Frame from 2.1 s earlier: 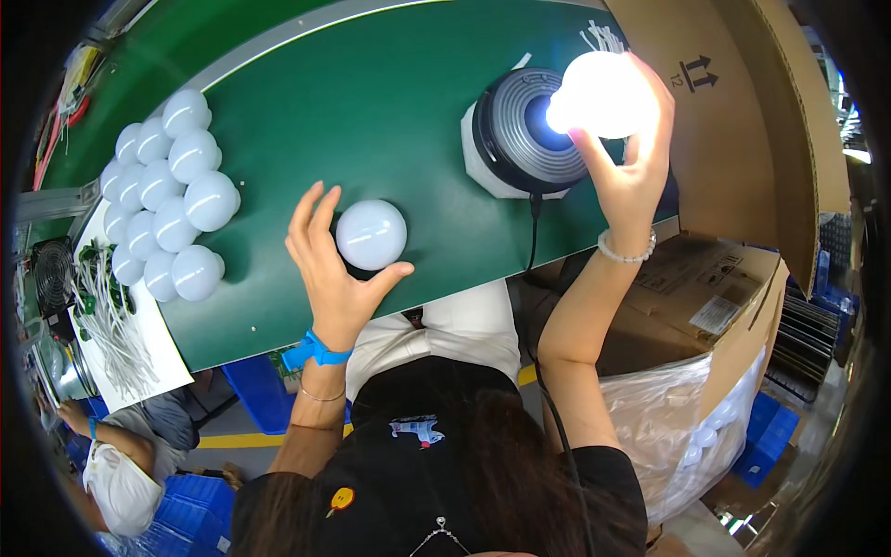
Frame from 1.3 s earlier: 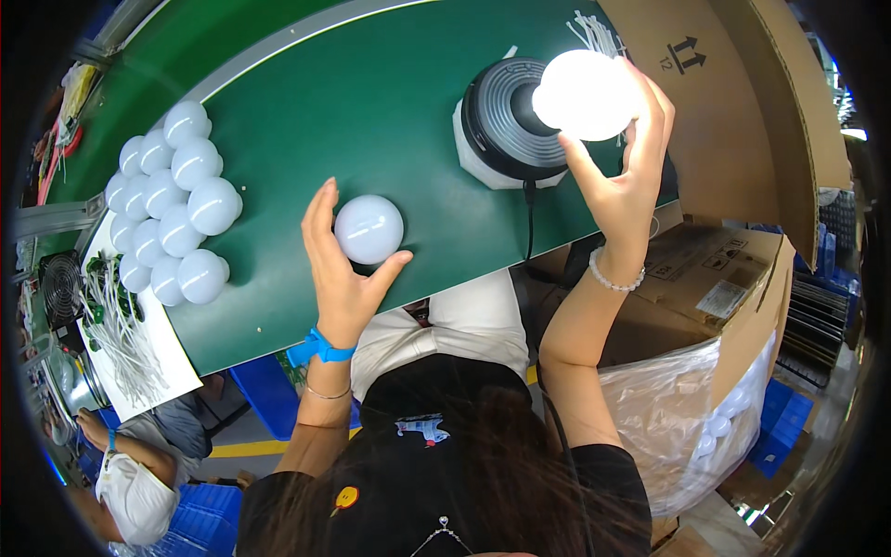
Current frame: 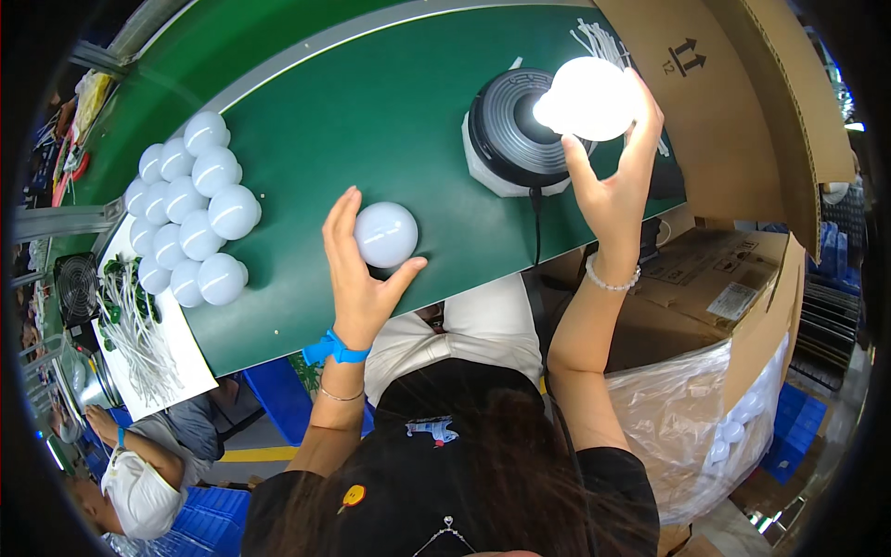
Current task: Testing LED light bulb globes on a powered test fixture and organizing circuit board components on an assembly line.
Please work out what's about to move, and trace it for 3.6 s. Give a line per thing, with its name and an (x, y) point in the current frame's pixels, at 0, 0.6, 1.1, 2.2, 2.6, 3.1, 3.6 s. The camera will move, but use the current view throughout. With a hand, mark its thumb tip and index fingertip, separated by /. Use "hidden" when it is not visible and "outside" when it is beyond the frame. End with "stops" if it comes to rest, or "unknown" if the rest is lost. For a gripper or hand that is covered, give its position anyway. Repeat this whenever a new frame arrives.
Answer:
white LED globe bulb: (592, 99) (576, 79) (557, 84) (585, 94) (563, 95) (586, 109) (586, 94)
right hand: (558, 133)/(625, 75) (522, 110)/(608, 45) (528, 124)/(578, 56) (536, 118)/(610, 62) (535, 134)/(604, 67) (548, 140)/(619, 77) (536, 125)/(619, 60)

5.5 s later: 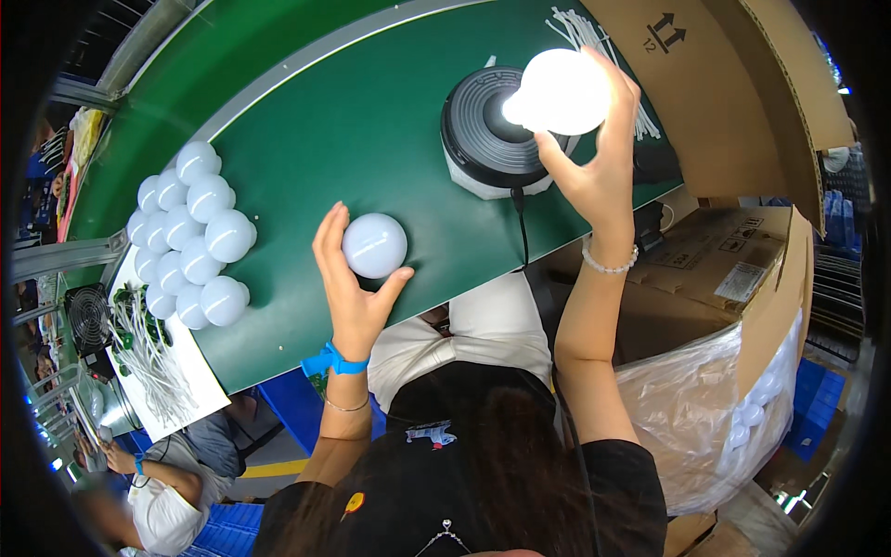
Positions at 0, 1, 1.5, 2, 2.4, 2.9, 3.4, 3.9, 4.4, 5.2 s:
white LED globe bulb: (564, 92) (531, 72) (527, 63) (524, 66) (521, 81) (538, 84) (537, 99) (362, 311) (204, 354) (180, 330)
right hand: (538, 129)/(583, 53) (488, 109)/(576, 56) (485, 99)/(574, 53) (486, 101)/(574, 55) (487, 117)/(571, 63) (504, 123)/(584, 64) (507, 135)/(575, 78) (372, 315)/(380, 289) (438, 224)/(461, 180) (383, 273)/(373, 222)

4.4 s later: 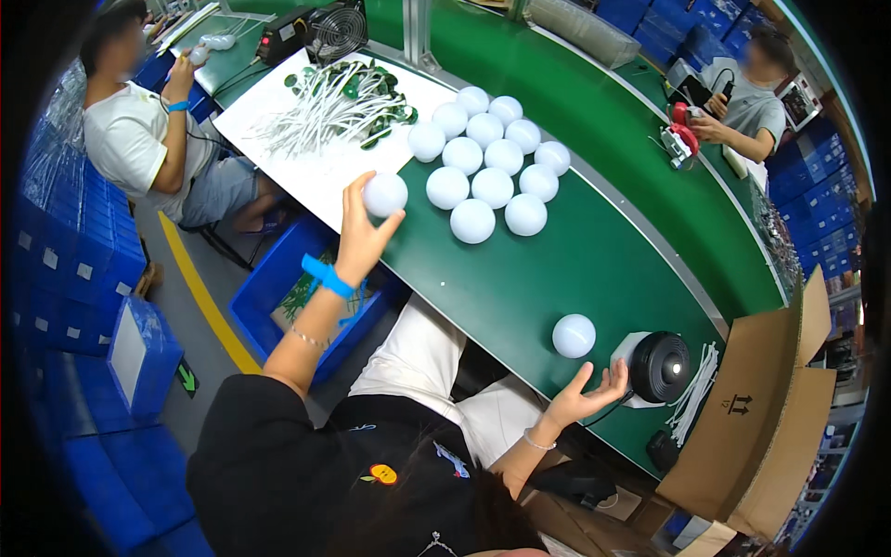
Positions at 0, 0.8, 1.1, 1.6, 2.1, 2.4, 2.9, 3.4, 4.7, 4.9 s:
white LED globe bulb: (386, 195) (413, 168) stops
white LED globe bulb: (574, 336) (564, 333) (646, 400) (694, 368) (695, 371) (694, 361) (689, 375) (696, 374) (694, 376) (688, 373)
left hand: (402, 216)/(374, 175) (403, 219)/(387, 177) (522, 352)/(548, 311) (620, 389)/(657, 321) (613, 386)/(652, 322) unknown
right hand: (590, 362)/(623, 361) (537, 343)/(582, 324) (610, 395)/(668, 405) (665, 370)/(708, 361) (669, 384)/(711, 367) (668, 371)/(710, 355) (662, 380)/(708, 373) (667, 372)/(715, 367) (667, 376)/(710, 371) (662, 381)/(704, 372)

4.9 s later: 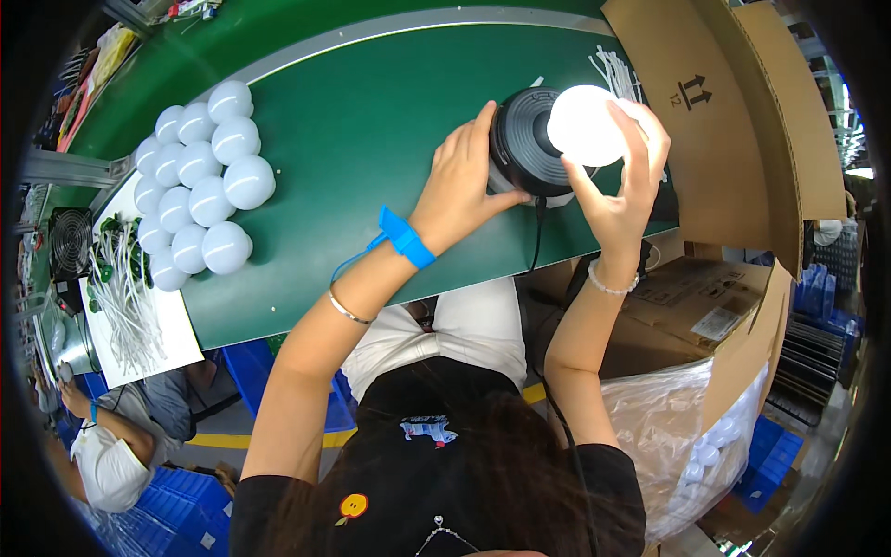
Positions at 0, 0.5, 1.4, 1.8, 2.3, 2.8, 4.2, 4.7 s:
white LED globe bulb: (588, 125) (599, 107) (566, 152) (453, 168) (473, 171) stops
left hand: (522, 199)/(489, 104) (521, 201)/(490, 105) (523, 198)/(489, 107) (504, 254)/(508, 209) (481, 281)/(472, 224) (471, 306)/(476, 260) unknown
right hand: (567, 157)/(610, 106) (566, 135)/(618, 82) (524, 172)/(604, 117) (442, 195)/(460, 139) (474, 186)/(470, 140) (448, 194)/(456, 140) unknown

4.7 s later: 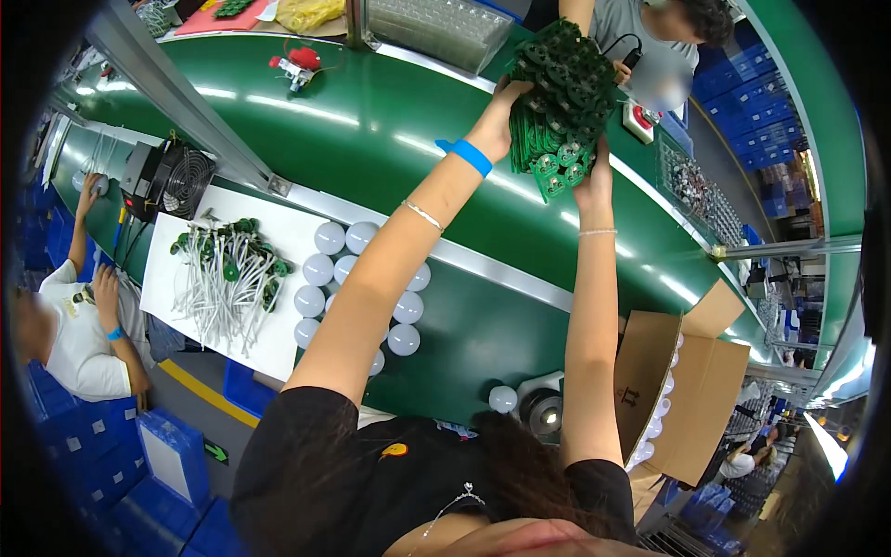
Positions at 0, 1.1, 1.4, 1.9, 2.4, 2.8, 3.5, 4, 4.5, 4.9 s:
stack of green circuit boards: (561, 109) (482, 356) (461, 363) (452, 366) (448, 369) (447, 375) (448, 368) (459, 372) (464, 370) (459, 378)
left hand: (529, 83)/(539, 75) (448, 348)/(466, 329) (429, 354)/(445, 331) (424, 364)/(434, 340) (427, 372)/(426, 344) (430, 375)/(421, 341) (414, 385)/(402, 339) (449, 387)/(432, 346) (444, 384)/(423, 337) (459, 424)/(436, 378)
right hand: (600, 132)/(583, 122) (530, 371)/(522, 346) (497, 382)/(490, 366) (477, 386)/(473, 376) (463, 390)/(484, 390) (472, 407)/(481, 414) (481, 311)/(508, 289) (483, 340)/(520, 317) (485, 355)/(511, 332) (501, 363)/(515, 338)

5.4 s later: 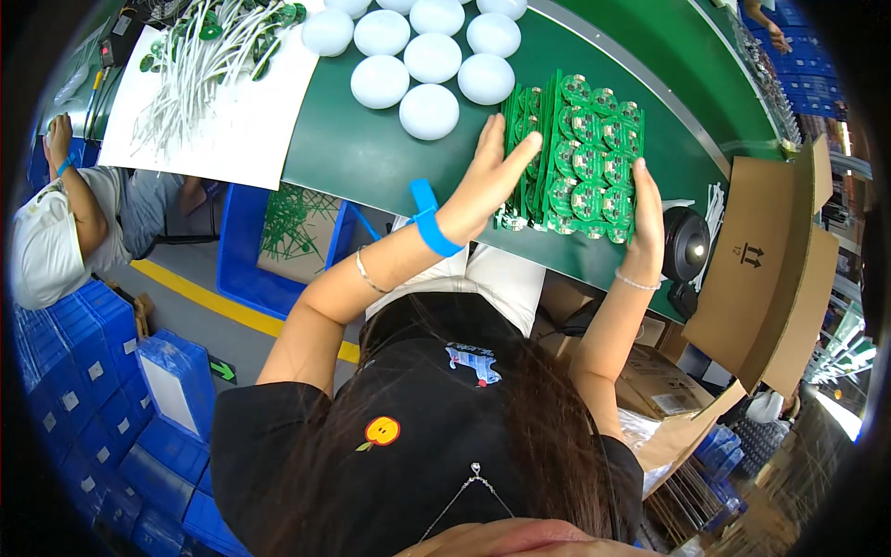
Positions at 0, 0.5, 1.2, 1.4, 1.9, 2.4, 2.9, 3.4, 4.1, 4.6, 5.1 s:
stack of green circuit boards: (578, 153) (575, 153) (581, 160) (576, 173) (569, 185) (565, 181) (563, 192) (589, 175) (675, 105) (651, 101) (647, 116)
left hand: (540, 138)/(504, 114) (525, 124)/(517, 115) (548, 114)/(524, 117) (557, 133)/(536, 143) (525, 150)/(530, 159) (516, 149)/(516, 141) (502, 176)/(504, 145) (529, 158)/(534, 126) (641, 81)/(621, 60) (649, 140)/(600, 87) (628, 62)/(598, 41)
right hand: (633, 157)/(617, 142) (651, 165)/(614, 151) (650, 179)/(603, 153) (650, 196)/(601, 168) (634, 243)/(601, 215) (605, 248)/(590, 208) (584, 272)/(593, 215) (619, 236)/(618, 190) (725, 143)/(695, 114) (699, 118)/(672, 94) (704, 141)/(681, 107)

